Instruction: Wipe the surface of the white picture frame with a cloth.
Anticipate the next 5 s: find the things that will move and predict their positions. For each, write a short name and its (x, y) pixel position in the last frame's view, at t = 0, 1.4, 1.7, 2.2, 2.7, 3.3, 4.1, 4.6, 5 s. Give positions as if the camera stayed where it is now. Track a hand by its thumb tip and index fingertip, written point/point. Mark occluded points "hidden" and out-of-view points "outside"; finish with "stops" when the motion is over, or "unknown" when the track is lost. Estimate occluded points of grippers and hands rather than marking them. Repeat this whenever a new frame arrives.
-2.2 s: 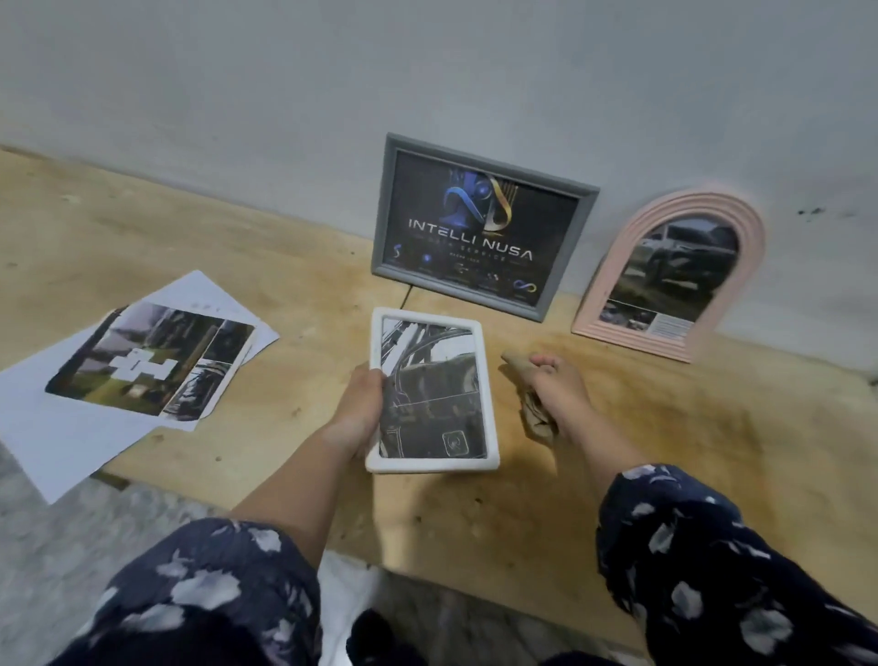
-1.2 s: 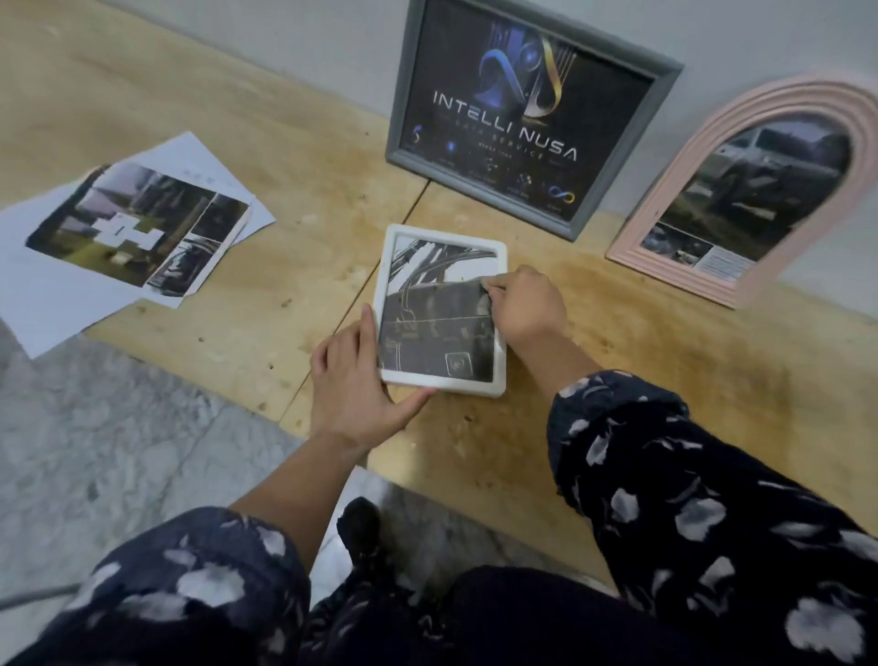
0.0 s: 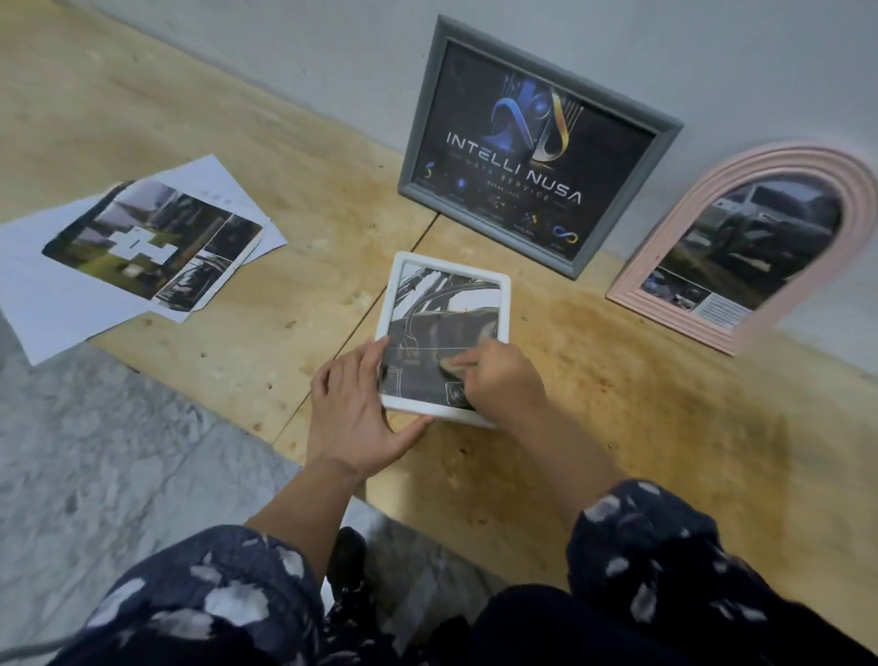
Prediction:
brown cloth: (454, 367) (459, 349) (453, 383) (436, 330) (456, 384) (409, 336) (430, 285) (393, 273) (401, 321)
left hand: (429, 411)/(380, 337) (430, 411)/(381, 341) (430, 412)/(381, 343) (433, 404)/(371, 339) (431, 406)/(368, 340) (429, 400)/(370, 335) (431, 405)/(370, 334) (434, 405)/(374, 334) (429, 403)/(350, 336)
right hand: (463, 373)/(458, 351) (472, 360)/(458, 354) (450, 365)/(428, 367) (450, 336)/(427, 320) (441, 364)/(423, 361) (417, 334)/(391, 321) (424, 267)/(470, 231) (427, 282)/(391, 261) (414, 334)/(370, 323)

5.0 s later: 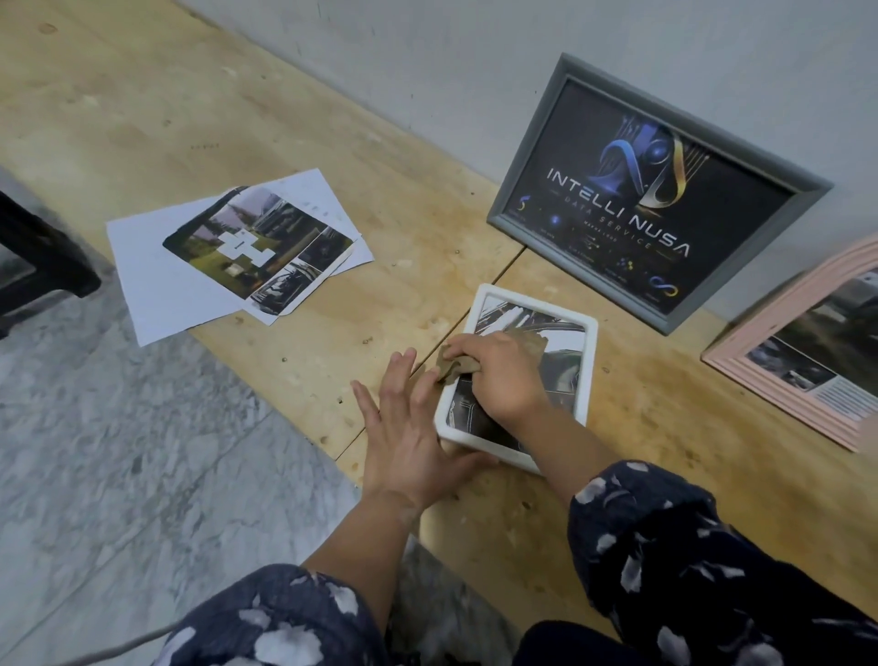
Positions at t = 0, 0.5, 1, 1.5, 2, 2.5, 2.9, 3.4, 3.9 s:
white picture frame: (519, 376) (516, 380) (521, 380) (525, 378) (522, 382) (513, 442) stops
brown cloth: (477, 357) (469, 413) (501, 431) (535, 453) (600, 471) (632, 423) (549, 330) (583, 374) (593, 442)
left hand: (497, 450)/(426, 366) (476, 443)/(433, 364) (445, 363)/(444, 357) (468, 394)/(457, 379) (471, 392)/(457, 374) (478, 392)/(464, 370) (479, 347)/(478, 339) (479, 361)/(479, 353) (496, 361)/(476, 369)
right hand: (489, 372)/(445, 354) (467, 424)/(429, 414) (506, 439)/(473, 417) (483, 469)/(467, 457) (607, 486)/(567, 465) (650, 427)/(623, 400) (551, 329)/(530, 312) (563, 370)/(567, 373) (608, 410)/(609, 430)

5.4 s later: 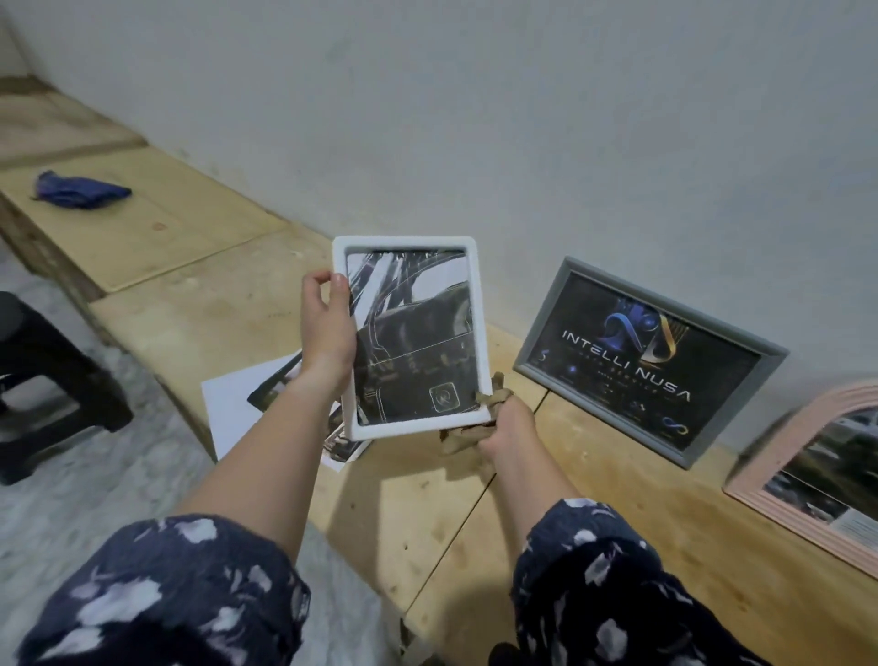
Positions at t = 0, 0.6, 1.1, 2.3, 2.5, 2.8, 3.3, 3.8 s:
white picture frame: (412, 336) (384, 283) (403, 304) outside outside outside outside outside
brown cloth: (477, 420) (465, 375) hidden (617, 440) hidden hidden hidden hidden
left hand: (336, 276)/(343, 277) (322, 235)/(329, 239) (340, 252)/(348, 253) outside outside outside outside outside
right hand: (507, 399)/(485, 395) (465, 335)/(462, 337) (485, 281)/(456, 303) outside outside outside outside outside

